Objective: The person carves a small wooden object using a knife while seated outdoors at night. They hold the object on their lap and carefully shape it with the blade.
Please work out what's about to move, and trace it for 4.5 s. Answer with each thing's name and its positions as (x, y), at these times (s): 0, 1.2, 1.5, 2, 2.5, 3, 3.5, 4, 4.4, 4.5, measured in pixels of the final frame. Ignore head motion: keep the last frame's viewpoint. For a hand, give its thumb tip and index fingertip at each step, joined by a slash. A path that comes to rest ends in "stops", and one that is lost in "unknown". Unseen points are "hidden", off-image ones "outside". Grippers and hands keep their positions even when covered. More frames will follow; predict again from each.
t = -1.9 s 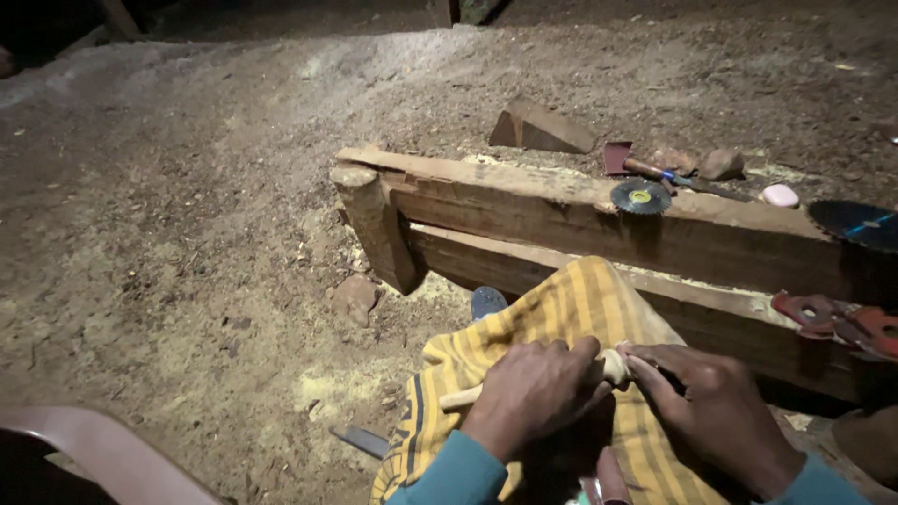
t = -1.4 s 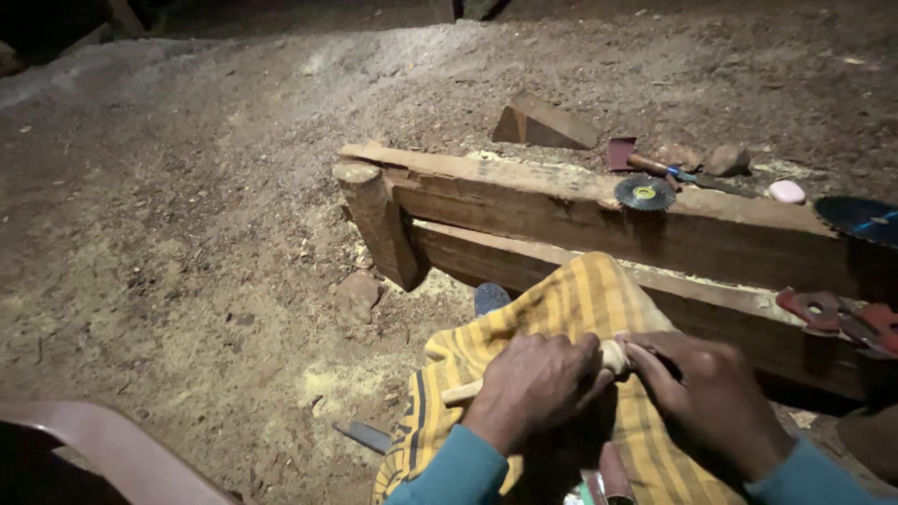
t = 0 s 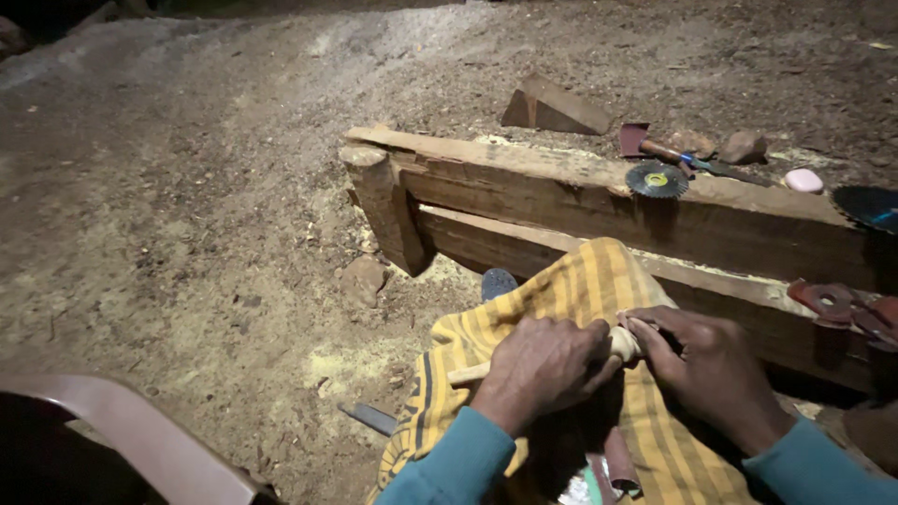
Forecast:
folded strip of sandpaper: (638, 335) (647, 340) (656, 343) (648, 333) (633, 339) stops
left hand: (619, 360)/(586, 343) (615, 363)/(586, 341) (616, 364)/(584, 348) (616, 366)/(577, 353) (614, 363)/(574, 352) (527, 287)/(497, 284) (354, 242)/(349, 252) (578, 299)/(544, 279) (402, 253)/(390, 253) (327, 258)/(332, 265)

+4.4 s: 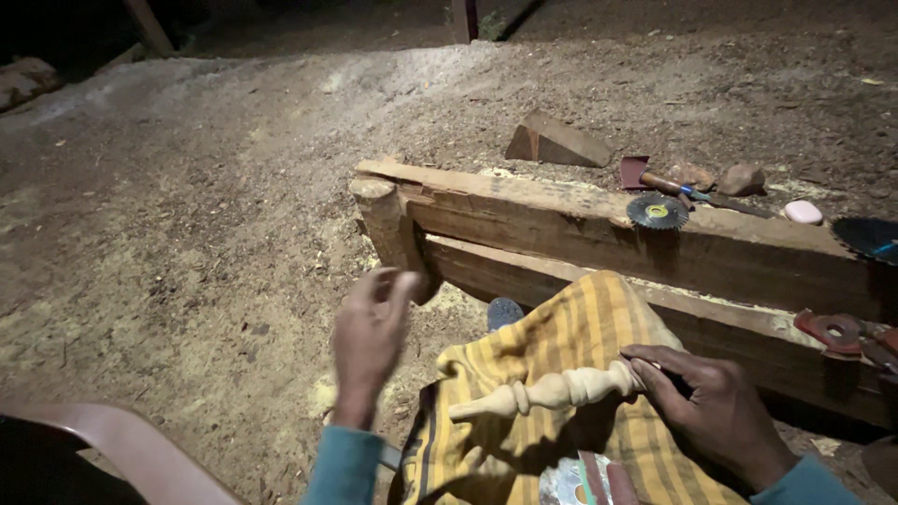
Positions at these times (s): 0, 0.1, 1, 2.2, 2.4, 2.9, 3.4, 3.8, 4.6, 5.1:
folded strip of sandpaper: (641, 375) (640, 373) (636, 370) (638, 373) (636, 371) (634, 371) (636, 371) (656, 365) (691, 356) (693, 354)
left hand: (409, 281)/(398, 281) (337, 285)/(341, 292) (179, 311)/(190, 327) (358, 270)/(350, 270) (290, 276)/(294, 285) (287, 277)/(282, 275) (622, 399)/(591, 367) (619, 396)/(592, 378) (606, 408)/(578, 377) (599, 410)/(570, 385)
right hand: (635, 373)/(629, 353) (638, 374)/(628, 351) (633, 369)/(624, 347) (632, 371)/(628, 352) (635, 369)/(629, 350) (634, 368)/(628, 350) (635, 367)/(627, 348) (779, 295)/(766, 286) (697, 352)/(687, 334) (702, 348)/(695, 335)

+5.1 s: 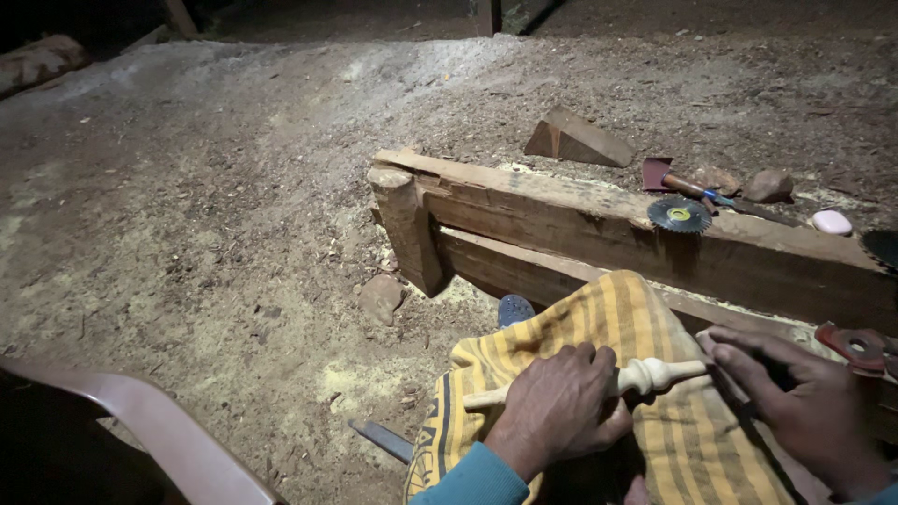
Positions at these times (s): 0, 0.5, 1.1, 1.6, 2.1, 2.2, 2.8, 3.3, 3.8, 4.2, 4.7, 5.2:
folded strip of sandpaper: (718, 361) (750, 359) (675, 378) (676, 378) (678, 391) (670, 379) (673, 388) (669, 383) (737, 363) (698, 382) (678, 389) (666, 372)
left hand: (619, 411)/(590, 384) (626, 413)/(598, 384) (635, 404)/(599, 386) (639, 401)/(604, 383) (640, 402)/(604, 385) (643, 402)/(608, 383) stops
right hand: (728, 356)/(722, 342) (751, 344)/(743, 329) (681, 389)/(675, 359) (686, 382)/(678, 358) (675, 390)/(671, 366) (667, 377)/(663, 356) (674, 384)/(668, 363) (676, 383)/(668, 362) (750, 342)/(736, 333) (715, 374)/(705, 354) (678, 388)/(671, 365) (674, 375)/(666, 356)

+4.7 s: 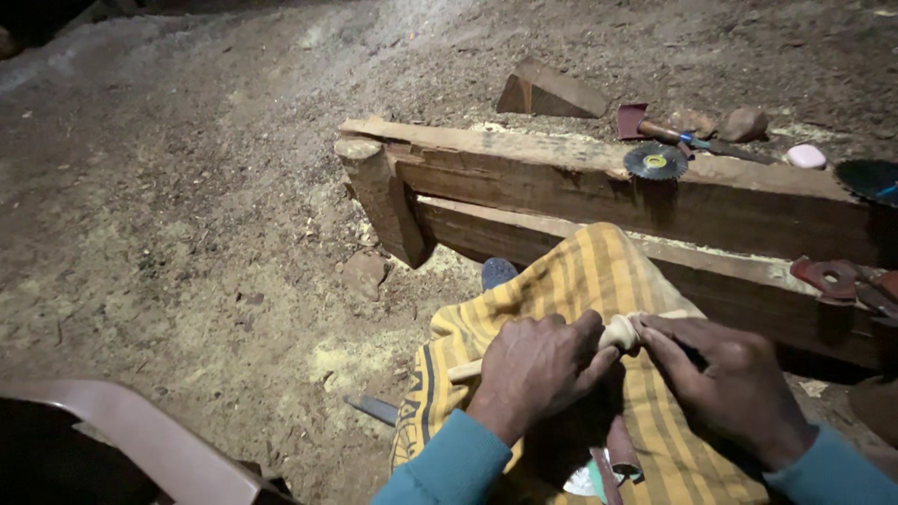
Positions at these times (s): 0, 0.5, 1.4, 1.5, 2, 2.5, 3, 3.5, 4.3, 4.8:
folded strip of sandpaper: (645, 337) (635, 322) (649, 345) (650, 347) (645, 331) (661, 349) (662, 352) (663, 332) (666, 349) (670, 373)
right hand: (646, 335)/(639, 314) (641, 323)/(634, 306) (648, 330)/(640, 315) (649, 329)/(640, 313) (645, 317)/(635, 309) (653, 328)/(648, 319) (655, 327)/(647, 314) (652, 312)/(649, 304) (660, 325)/(649, 327) (655, 337)/(646, 340)

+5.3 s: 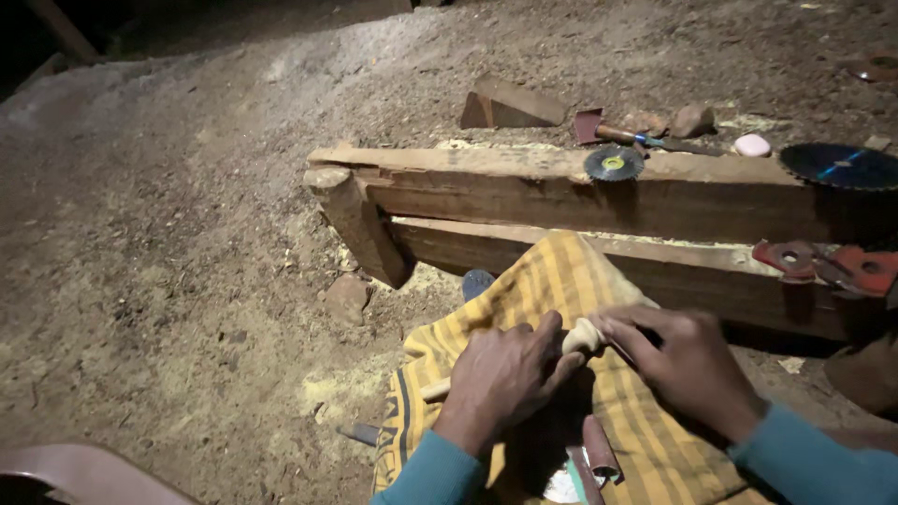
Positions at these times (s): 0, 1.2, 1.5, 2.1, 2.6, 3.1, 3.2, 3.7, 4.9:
folded strip of sandpaper: (615, 345) (606, 337) (619, 357) (599, 332) (610, 338) (609, 340) (599, 324) (593, 325) (589, 323)
right hand: (606, 326)/(598, 314) (601, 336)/(595, 317) (606, 348)/(599, 326) (596, 325)/(590, 310) (602, 327)/(598, 313) (600, 326)/(595, 313) (591, 318)/(588, 305) stops

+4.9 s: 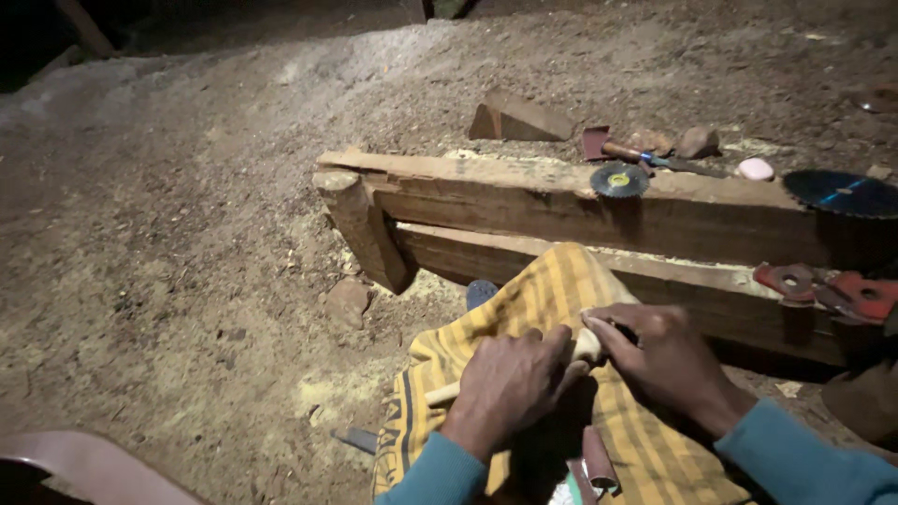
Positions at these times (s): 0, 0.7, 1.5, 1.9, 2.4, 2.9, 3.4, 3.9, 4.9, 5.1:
folded strip of sandpaper: (599, 332) (607, 343) (614, 357) (613, 355) (607, 346) (599, 341) (606, 346) (615, 364) (599, 340) (613, 359)
right hand: (598, 332)/(595, 318) (597, 341)/(596, 327) (609, 355)/(603, 334) (609, 357)/(603, 336) (603, 348)/(599, 329) (596, 341)/(592, 325) (606, 351)/(602, 332) (609, 364)/(603, 340) (595, 344)/(592, 326) (607, 362)/(600, 339)

